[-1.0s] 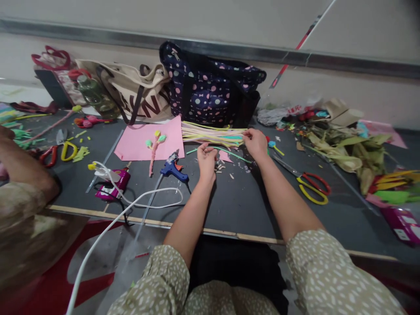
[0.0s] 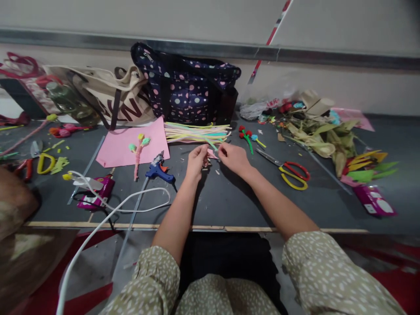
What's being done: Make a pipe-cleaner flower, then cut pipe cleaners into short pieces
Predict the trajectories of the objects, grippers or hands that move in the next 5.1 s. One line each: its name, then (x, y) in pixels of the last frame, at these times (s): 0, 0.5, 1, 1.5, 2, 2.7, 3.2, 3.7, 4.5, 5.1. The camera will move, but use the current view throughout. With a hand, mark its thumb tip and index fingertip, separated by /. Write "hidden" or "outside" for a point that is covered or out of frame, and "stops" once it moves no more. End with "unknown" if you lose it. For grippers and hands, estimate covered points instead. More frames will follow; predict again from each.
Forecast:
mint green pipe cleaner: (213, 147) (209, 155) (209, 176) (206, 158) (192, 163) (192, 153) (194, 150) (203, 141) (247, 162) (237, 173)
small pink paper scrap: (212, 155) (212, 155) (212, 155) (212, 155) (212, 155) (212, 155) (231, 141) (249, 153) stops
left hand: (209, 145)/(209, 149) (196, 141)/(200, 146) (193, 139)/(196, 146) (174, 138)/(180, 144) (207, 145)/(211, 142) (186, 138)/(194, 142) (191, 139)/(197, 142) (209, 145)/(211, 146) (205, 158)/(208, 156) (197, 160)/(204, 159)
right hand: (220, 151)/(219, 153) (235, 172)/(235, 176) (239, 164)/(234, 160) (234, 174)/(233, 182) (233, 167)/(232, 176) (220, 162)/(216, 162) (238, 153)/(235, 147) (256, 153)/(254, 154) (237, 159)/(236, 158) (227, 169)/(225, 164)

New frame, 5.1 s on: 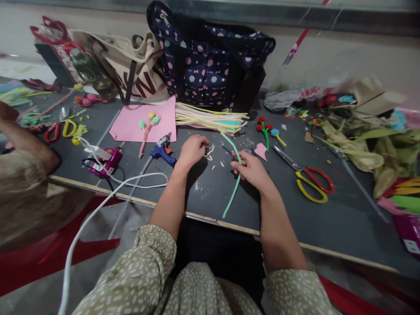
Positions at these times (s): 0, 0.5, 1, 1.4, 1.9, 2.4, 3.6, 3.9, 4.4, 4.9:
mint green pipe cleaner: (240, 168) (231, 176) stops
left hand: (202, 147)/(210, 147) (204, 152)/(211, 155) (199, 141)/(207, 136) (192, 131)/(191, 124) (168, 125)/(164, 119) (167, 123)/(164, 117) (209, 150)/(207, 148) (205, 150)/(205, 152) (201, 144)/(203, 144) (212, 152)/(212, 154)
right hand: (232, 163)/(231, 156) (226, 165)/(222, 162) (215, 148)/(216, 149) (217, 148)/(211, 147) (211, 150)/(208, 152) (209, 149)/(200, 149) (218, 151)/(214, 150) (220, 146)/(217, 147) (226, 144)/(223, 146) (233, 153)/(231, 155)

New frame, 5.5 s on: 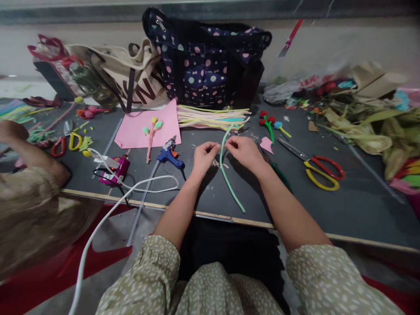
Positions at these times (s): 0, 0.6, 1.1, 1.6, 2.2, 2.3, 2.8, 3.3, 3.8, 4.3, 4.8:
right hand: (227, 145)/(225, 148) (237, 140)/(236, 141) (248, 153)/(248, 154) (266, 158)/(263, 152) (252, 148)/(251, 150) (252, 147)/(249, 149) (247, 148)/(246, 150) (242, 146)/(240, 149) (246, 143)/(245, 145) (237, 145)/(236, 146) (234, 144)/(233, 145)

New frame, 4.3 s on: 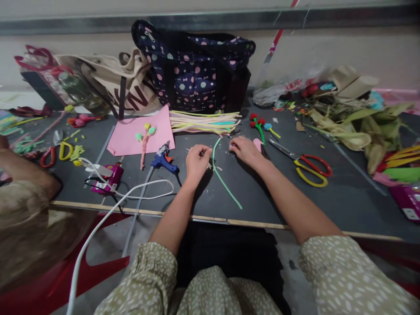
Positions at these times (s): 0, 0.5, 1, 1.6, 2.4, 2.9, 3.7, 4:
left hand: (210, 150)/(210, 154) (210, 150)/(210, 154) (209, 150)/(209, 153) (209, 150)/(209, 152) (208, 149)/(208, 152) (207, 148)/(207, 151) (226, 162)/(228, 156) (225, 162)/(228, 161)
right hand: (231, 148)/(230, 149) (227, 147)/(226, 148) (219, 147)/(218, 148) (248, 148)/(247, 149) (238, 139)/(238, 142) (239, 144)/(237, 146) (225, 153)/(226, 160) (226, 155)/(225, 163)

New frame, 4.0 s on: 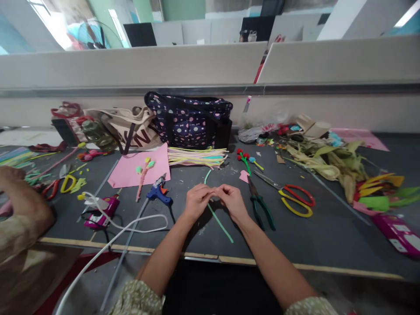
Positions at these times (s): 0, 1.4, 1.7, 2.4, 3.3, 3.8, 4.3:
left hand: (214, 193)/(217, 192) (208, 185)/(204, 172) (205, 183)/(201, 172) (203, 183)/(201, 173) (202, 183)/(199, 172) (196, 179)/(196, 172) (190, 179)/(179, 171)
right hand: (214, 188)/(215, 194) (306, 147)/(306, 150) (279, 134)/(276, 136) unknown

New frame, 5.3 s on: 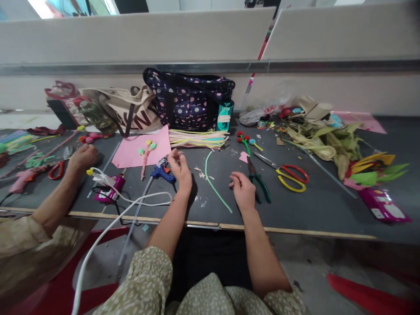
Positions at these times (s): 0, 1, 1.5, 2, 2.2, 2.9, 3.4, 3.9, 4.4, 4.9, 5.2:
mint green pipe cleaner: (209, 182) (209, 182) (209, 182) (209, 182) (209, 182) (209, 182) (209, 182) (209, 182) (209, 181) (205, 169) (205, 159)
green-handled pliers: (254, 175) (254, 175) (254, 175) (254, 175) (254, 175) (208, 154) (132, 155) (132, 153) (132, 153) (132, 153) hidden
left hand: (181, 156)/(176, 150) (182, 156)/(177, 150) (177, 156)/(185, 157) (195, 157)/(194, 154) (196, 158)/(195, 154) (201, 165)/(198, 156) (171, 163)/(165, 153) (188, 159)/(188, 155) (197, 159)/(196, 155) (204, 158)/(205, 160) (207, 160)/(207, 162)
right hand: (237, 178)/(234, 173) (233, 181)/(231, 185) (220, 166)/(221, 169) (214, 178)/(219, 179) (243, 182)/(255, 173) (209, 167)/(211, 153) (174, 168)/(173, 162) (201, 157)/(201, 161) (211, 184)/(215, 185) (213, 180)/(214, 184) (212, 174)/(212, 176)

